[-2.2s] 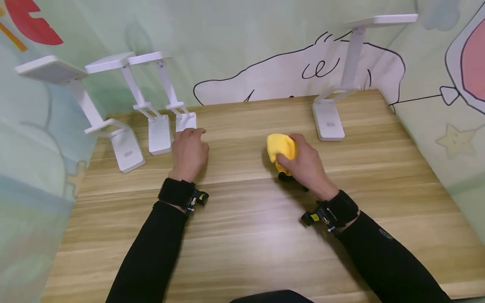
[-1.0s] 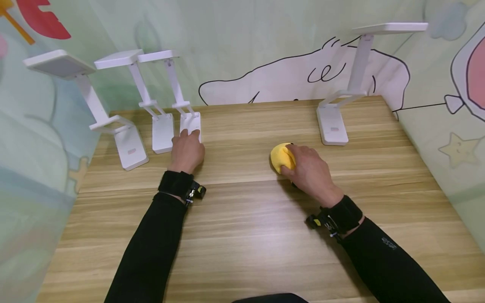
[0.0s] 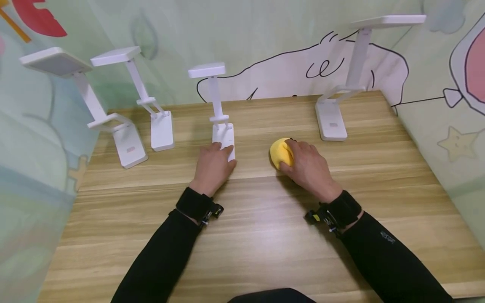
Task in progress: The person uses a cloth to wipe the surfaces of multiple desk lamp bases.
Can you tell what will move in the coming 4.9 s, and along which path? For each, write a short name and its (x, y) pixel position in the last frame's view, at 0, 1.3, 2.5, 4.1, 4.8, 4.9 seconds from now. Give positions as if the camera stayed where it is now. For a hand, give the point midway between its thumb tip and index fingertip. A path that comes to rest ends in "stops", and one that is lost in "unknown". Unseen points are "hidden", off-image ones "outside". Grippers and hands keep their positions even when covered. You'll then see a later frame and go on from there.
yellow cloth: (282, 154) (280, 154) (278, 155) (284, 154) (266, 137) (269, 141)
white folding desk lamp: (219, 115) (269, 134) stops
left hand: (239, 155) (269, 182) stops
right hand: (289, 153) (287, 154) (282, 157) (286, 157) (277, 138) (274, 142)

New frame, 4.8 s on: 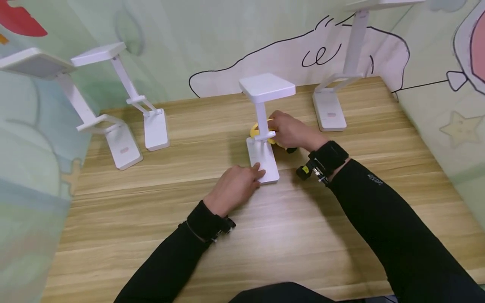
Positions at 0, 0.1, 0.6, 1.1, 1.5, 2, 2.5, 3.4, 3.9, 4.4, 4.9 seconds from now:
yellow cloth: (262, 132) (266, 135) (281, 154) (283, 158) (265, 155) (266, 144) (281, 159) (270, 156) (259, 150) (274, 163) (270, 134)
white folding desk lamp: (263, 129) (263, 130) (263, 129) (258, 124) stops
left hand: (268, 177) (267, 177) (267, 176) (264, 171) (262, 173) (258, 167) stops
right hand: (273, 132) (270, 137) (280, 143) (283, 152) (273, 159) (272, 149) (285, 166) (274, 168) (265, 153) (277, 162) (273, 138)

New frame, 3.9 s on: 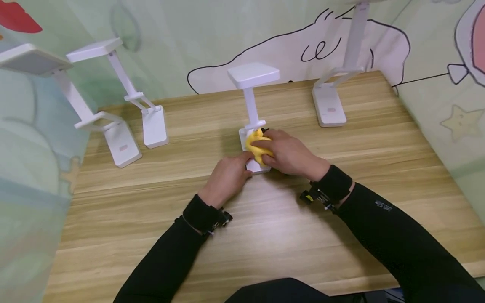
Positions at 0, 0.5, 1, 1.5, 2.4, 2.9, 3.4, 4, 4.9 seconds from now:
yellow cloth: (258, 146) (274, 159) (269, 131) (277, 165) (288, 158) (266, 150) (267, 158) (267, 143) (272, 180)
right hand: (265, 149) (277, 158) (272, 135) (282, 171) (288, 163) (271, 152) (268, 157) (272, 137) (273, 172)

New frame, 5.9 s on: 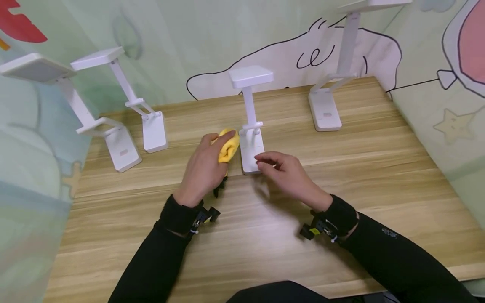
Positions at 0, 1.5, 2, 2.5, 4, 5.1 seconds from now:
yellow cloth: (227, 147) (253, 145) (232, 146) (235, 129) (254, 153) (240, 175)
left hand: (236, 149) (258, 147) (237, 151) (242, 128) (254, 156) (240, 177)

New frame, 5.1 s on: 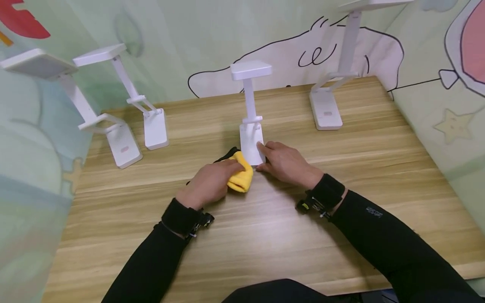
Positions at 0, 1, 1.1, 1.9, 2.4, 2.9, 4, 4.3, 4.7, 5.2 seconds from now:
yellow cloth: (240, 173) (230, 156) (229, 157) (246, 160) (235, 159) (237, 161) (237, 161) (236, 161) (237, 162) (234, 165)
white folding desk lamp: (251, 114) (251, 115) (251, 115) (251, 115) (254, 113) (259, 108) (280, 94) (285, 89) (290, 84) (290, 83)
left hand: (240, 175) (235, 157) (237, 156) (251, 162) (241, 159) (242, 162) (242, 162) (242, 162) (243, 163) (241, 168)
right hand: (263, 156) (264, 156) (263, 157) (264, 156) (267, 153) (270, 150) (286, 136) (291, 131) (295, 125) (301, 129)

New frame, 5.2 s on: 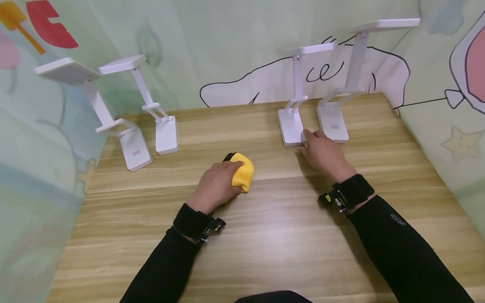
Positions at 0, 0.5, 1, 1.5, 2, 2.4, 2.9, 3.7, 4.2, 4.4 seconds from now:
yellow cloth: (241, 172) (238, 168) (249, 167) (262, 163) (277, 162) (282, 165) (275, 173) stops
white folding desk lamp: (149, 104) (149, 104) (149, 104) (149, 104) (149, 104) (150, 104) (150, 103) (159, 107) (175, 111) (181, 113)
left hand: (248, 176) (249, 156) (256, 151) (259, 161) (222, 146) (179, 128) (180, 131) (188, 136) (202, 143) (207, 145)
right hand: (307, 140) (292, 137) (252, 159) (262, 153) (278, 152) (283, 156) (276, 166) (276, 166) stops

